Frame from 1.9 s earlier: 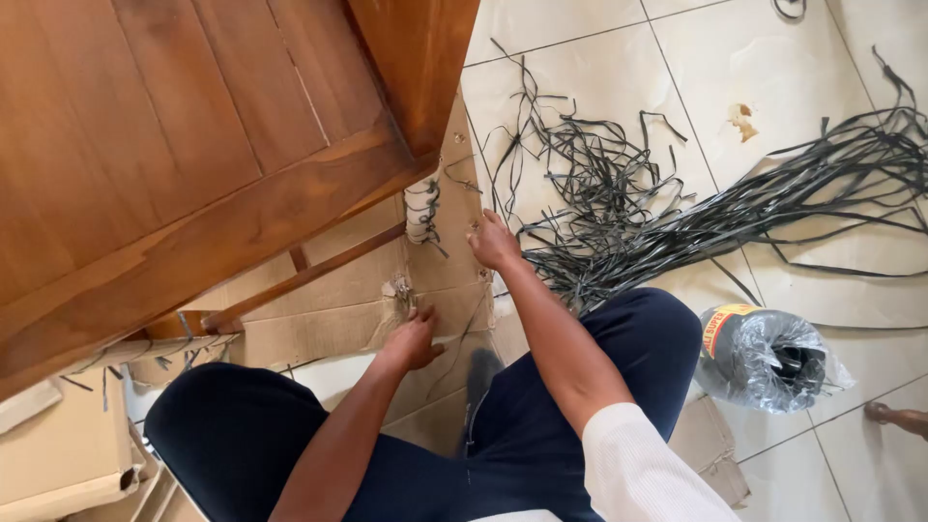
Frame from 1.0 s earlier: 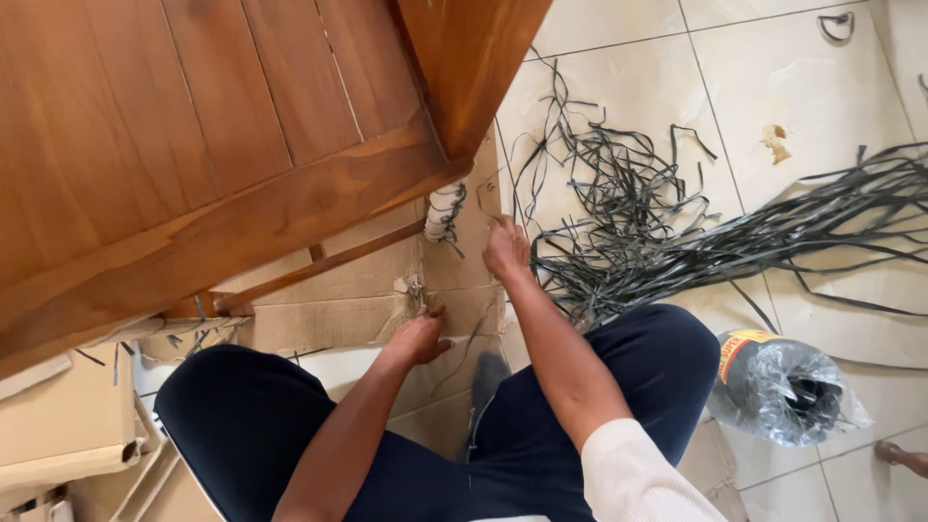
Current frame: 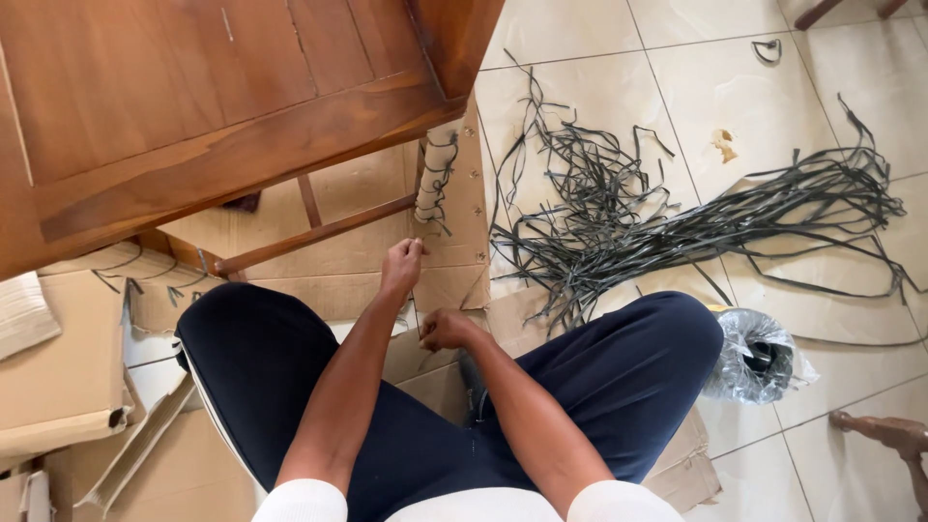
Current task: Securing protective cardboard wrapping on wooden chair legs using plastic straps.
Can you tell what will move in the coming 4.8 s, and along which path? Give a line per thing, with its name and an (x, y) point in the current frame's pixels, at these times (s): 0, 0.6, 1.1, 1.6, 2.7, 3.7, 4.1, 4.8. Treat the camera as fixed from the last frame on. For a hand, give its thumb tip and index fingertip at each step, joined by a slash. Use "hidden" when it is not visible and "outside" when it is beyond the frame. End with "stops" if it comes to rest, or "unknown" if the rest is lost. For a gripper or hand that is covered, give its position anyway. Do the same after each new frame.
folded cardboard strip: (145, 439) (145, 439) (145, 439) (145, 439) (167, 434) (229, 380) (234, 351) (248, 302)
short black plastic strap: (420, 283) (393, 269) (325, 335) (320, 343) (321, 330) (317, 333) (298, 343) (340, 288)
left hand: (419, 239)/(425, 253) (397, 276)/(394, 278) (280, 353)/(287, 362) (209, 406)/(195, 395) (218, 402)/(197, 405) (248, 392)/(232, 392) (219, 324)/(234, 331) (179, 298)/(213, 273)
right hand: (421, 345)/(425, 342) (405, 259)/(397, 262) (336, 285)/(331, 292) (314, 353)/(319, 356) (312, 342)/(323, 343) (309, 346)/(319, 342) (290, 352)/(298, 358) (322, 311)/(332, 309)

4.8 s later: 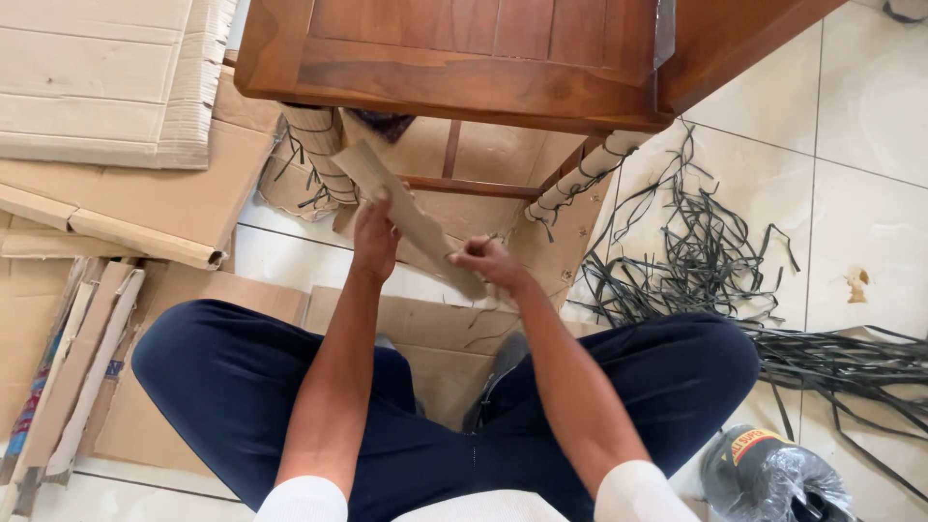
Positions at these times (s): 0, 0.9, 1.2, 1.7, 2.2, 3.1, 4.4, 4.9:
folded cardboard strip: (410, 220) (440, 174) (444, 161) (460, 165) (465, 170) stops
short black plastic strap: (473, 248) (514, 175) hidden hidden hidden (533, 182) (533, 219) (540, 225)
left hand: (370, 190)/(398, 183) (416, 199)/(412, 192) (470, 202)/(461, 194) (434, 184)/(438, 168) (439, 188)/(435, 175) (528, 183)/(526, 176) (534, 215)/(528, 217) (522, 204)/(522, 181)
right hand: (452, 259)/(456, 262) (502, 181)/(508, 167) (502, 176)/(505, 171) (504, 189)/(507, 167) (512, 190)/(510, 169) (537, 208)/(549, 168) (540, 230)/(535, 235) (546, 241)/(546, 249)

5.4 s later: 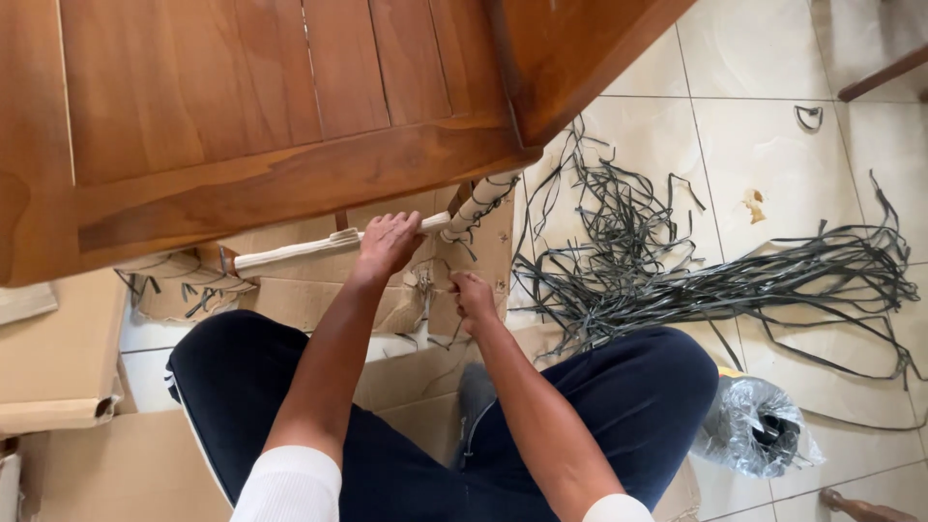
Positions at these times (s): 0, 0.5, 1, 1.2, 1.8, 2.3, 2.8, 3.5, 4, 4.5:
folded cardboard strip: (342, 241) (343, 250) (348, 258) (351, 258) (346, 254) (345, 250) (348, 256) hidden hidden (342, 257)
short black plastic strap: (447, 264) (438, 246) (436, 247) (439, 247) (443, 230) (434, 230) (432, 236) (438, 245) (438, 247) (434, 236)
left hand: (422, 236)/(416, 220) (429, 241)/(416, 214) (435, 219)/(418, 199) (437, 221)/(422, 205) (440, 222)/(433, 217) (443, 227)/(432, 216) (434, 228)/(428, 221) (431, 229)/(428, 221) (432, 223)/(423, 218) (438, 226)/(428, 213)
right hand: (452, 274)/(454, 280) (444, 248)/(438, 239) (440, 248)/(441, 242) (443, 249)/(444, 244) (447, 216)/(446, 225) (430, 187)/(438, 167) (446, 221)/(440, 218) (431, 238)/(430, 228) (448, 255)/(441, 260) (437, 250)/(436, 249)

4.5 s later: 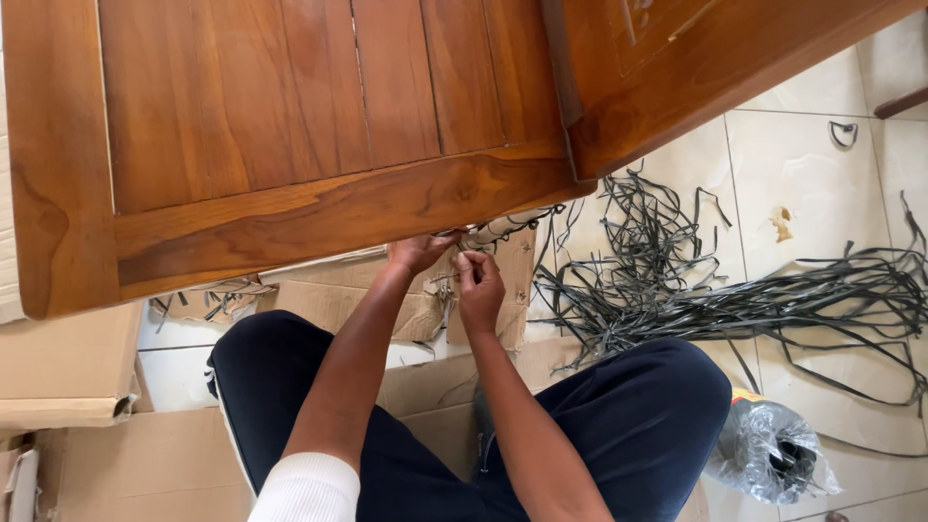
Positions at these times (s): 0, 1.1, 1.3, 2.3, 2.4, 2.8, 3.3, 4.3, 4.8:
left hand: (464, 233)/(454, 218) (464, 244)/(462, 234) (463, 241)/(458, 229) (458, 228)/(456, 213) (453, 225)/(449, 212) (440, 221)/(438, 210) (449, 224)/(446, 218) (458, 234)/(454, 225) (460, 237)/(456, 228)
right hand: (463, 257)/(461, 257) (476, 247)/(483, 248) (472, 249)/(476, 246) (477, 245)/(475, 248) (478, 252)/(475, 261) (472, 262)/(469, 267) (480, 246)/(474, 242) (470, 237)/(475, 240) (468, 242)/(469, 234)

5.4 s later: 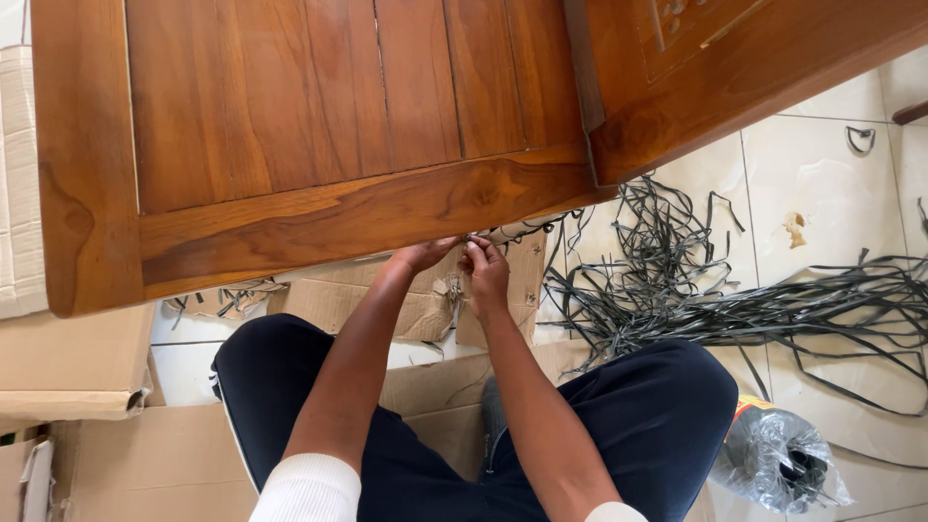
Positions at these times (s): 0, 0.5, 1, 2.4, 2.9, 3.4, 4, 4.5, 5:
short black plastic strap: hidden hidden hidden hidden hidden hidden (615, 269) (606, 269) (471, 327)
left hand: (463, 233)/(457, 222) (463, 235)/(460, 228) (459, 228)/(453, 213) (496, 272)/(493, 268) (497, 335)/(497, 329) (497, 357)/(504, 328) (492, 361)/(497, 327) (495, 355)/(499, 323) (477, 300)/(473, 291)
right hand: (472, 243)/(466, 239) (470, 243)/(467, 238) (467, 265)/(465, 270) (475, 317)/(475, 319) (515, 316)/(520, 314) (583, 303)/(593, 301) (602, 278)/(622, 265) (600, 282)/(605, 271) (475, 341)/(469, 336)

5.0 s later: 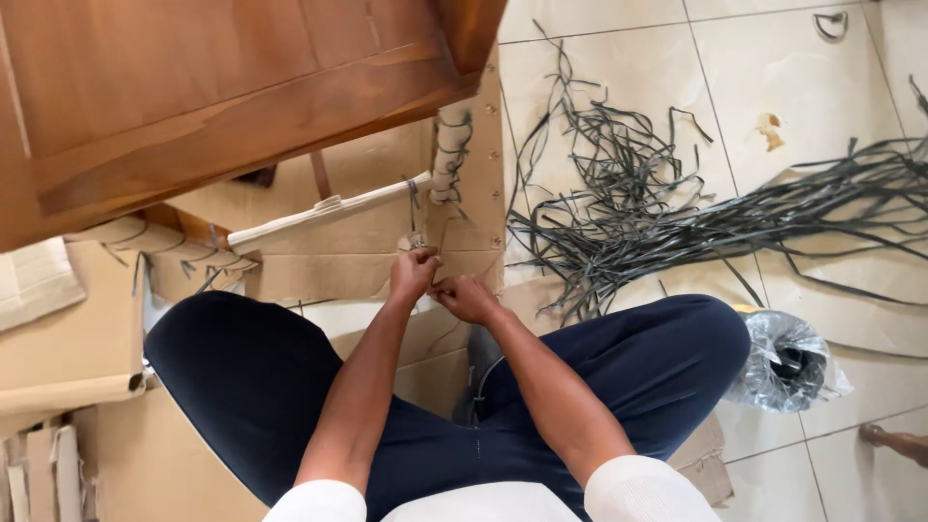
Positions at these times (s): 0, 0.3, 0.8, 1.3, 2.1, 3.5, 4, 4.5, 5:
short black plastic strap: (434, 283) (423, 260) (402, 255) (361, 230) (358, 226) (341, 199) (348, 198) (350, 215) (353, 216)
left hand: (437, 257)/(434, 251) (419, 256)/(416, 251) (409, 278)/(408, 270) (327, 192)/(326, 183) (340, 183)/(328, 181) (337, 199)/(336, 194) stops
right hand: (436, 294)/(431, 292) (428, 278)/(426, 273) (406, 245)/(406, 248) (384, 243)/(380, 240) (364, 218)/(358, 217) (349, 180)/(348, 191) (380, 177)/(367, 190) (374, 216)/(372, 207) (364, 223)/(358, 220)

